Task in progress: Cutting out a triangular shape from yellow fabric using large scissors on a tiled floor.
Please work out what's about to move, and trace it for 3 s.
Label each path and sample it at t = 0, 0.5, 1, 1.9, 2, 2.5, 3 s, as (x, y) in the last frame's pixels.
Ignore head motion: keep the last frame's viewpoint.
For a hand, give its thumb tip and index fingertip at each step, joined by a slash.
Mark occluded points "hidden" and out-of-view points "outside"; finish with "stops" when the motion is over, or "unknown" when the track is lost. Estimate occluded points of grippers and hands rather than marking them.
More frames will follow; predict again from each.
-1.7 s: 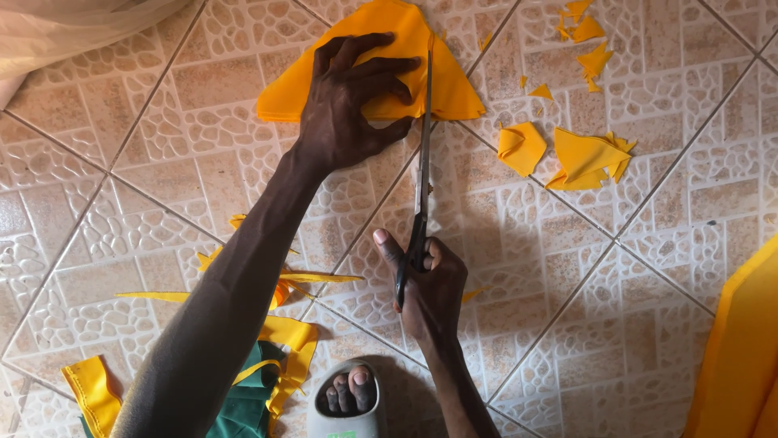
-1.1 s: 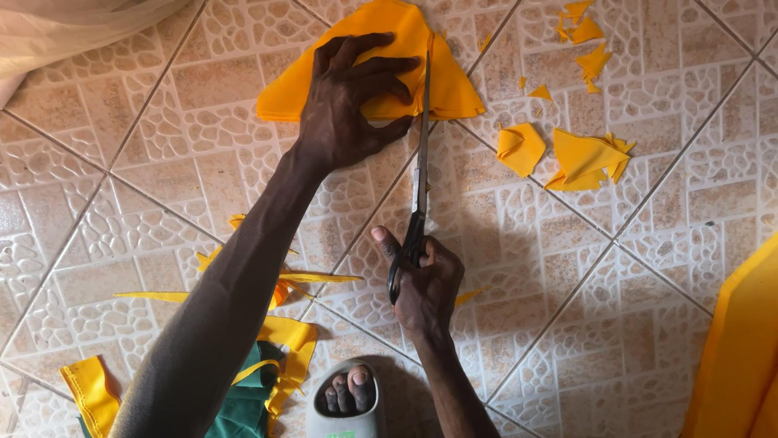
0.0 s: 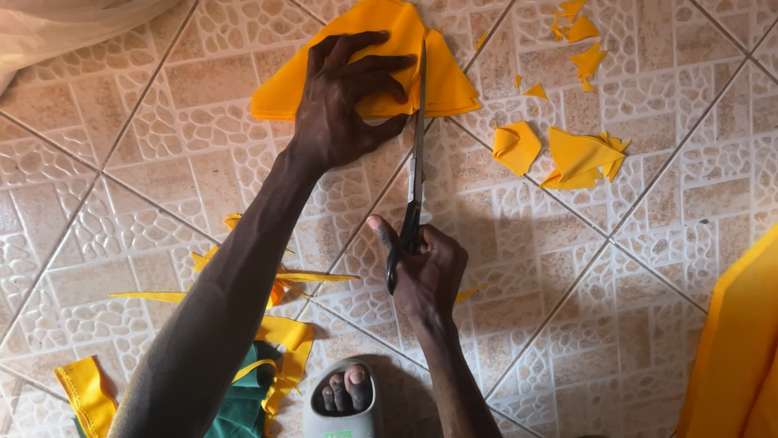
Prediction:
large black-handled scissors: (415, 189) (422, 170) (419, 168) (425, 146) (426, 146) (425, 133) (436, 170)
right hand: (373, 221)/(411, 267) (374, 206)/(409, 238) (372, 204)/(405, 241) (381, 184)/(415, 218) (383, 185)/(414, 219) (377, 168)/(413, 204) (403, 213)/(414, 222)

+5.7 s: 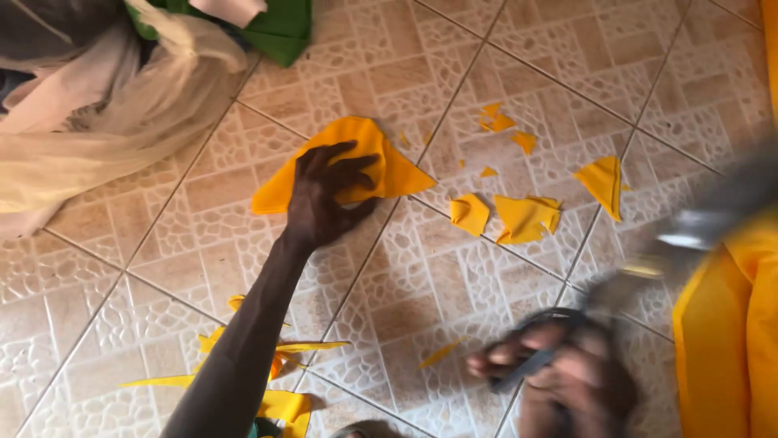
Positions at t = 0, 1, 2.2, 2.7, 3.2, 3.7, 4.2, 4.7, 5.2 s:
large black-handled scissors: hidden (401, 310) (387, 260) (387, 258) (389, 254) (386, 246) (388, 232) (400, 289) (435, 272)
folded yellow fabric piece: (344, 167) (342, 165) (326, 167) (325, 167) (327, 166) (326, 166) (326, 166) (329, 165) (335, 177)
small yellow fabric offcut: hidden hidden hidden hidden hidden hidden (401, 176) (401, 176) (420, 168)
left hand: (376, 197)/(368, 187) (371, 188)/(369, 170) (373, 204)/(363, 184) (373, 201)/(362, 187) (374, 200)/(363, 187) (373, 200)/(363, 187) (374, 200)/(364, 186) (378, 200)/(366, 183) (372, 215)/(363, 176)

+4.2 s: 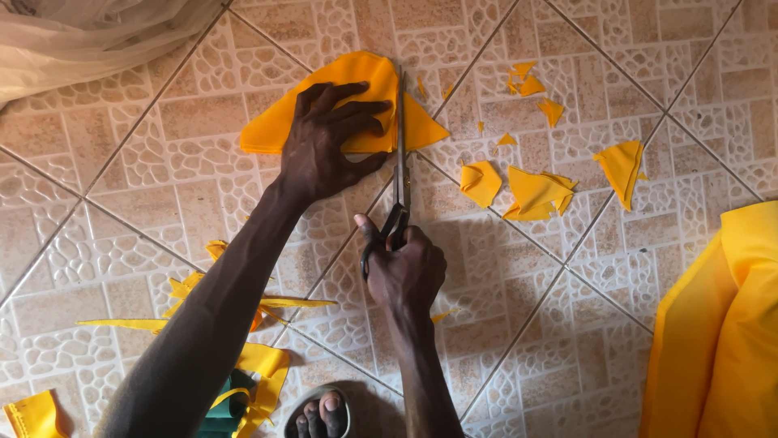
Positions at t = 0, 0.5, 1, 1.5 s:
large black-handled scissors: (400, 191) (407, 254) (442, 239) (472, 207)
folded yellow fabric piece: (339, 106) (342, 106) (349, 120) (351, 85)
small yellow fabric offcut: (422, 128) (422, 128) (440, 124) (475, 87)
left hand: (388, 152)/(380, 136) (393, 154)/(382, 133) (387, 169)/(382, 123) (345, 92)/(311, 61)
right hand: (356, 215)/(388, 249) (376, 293)/(397, 326) (410, 291)/(433, 287) (435, 259)/(452, 262)

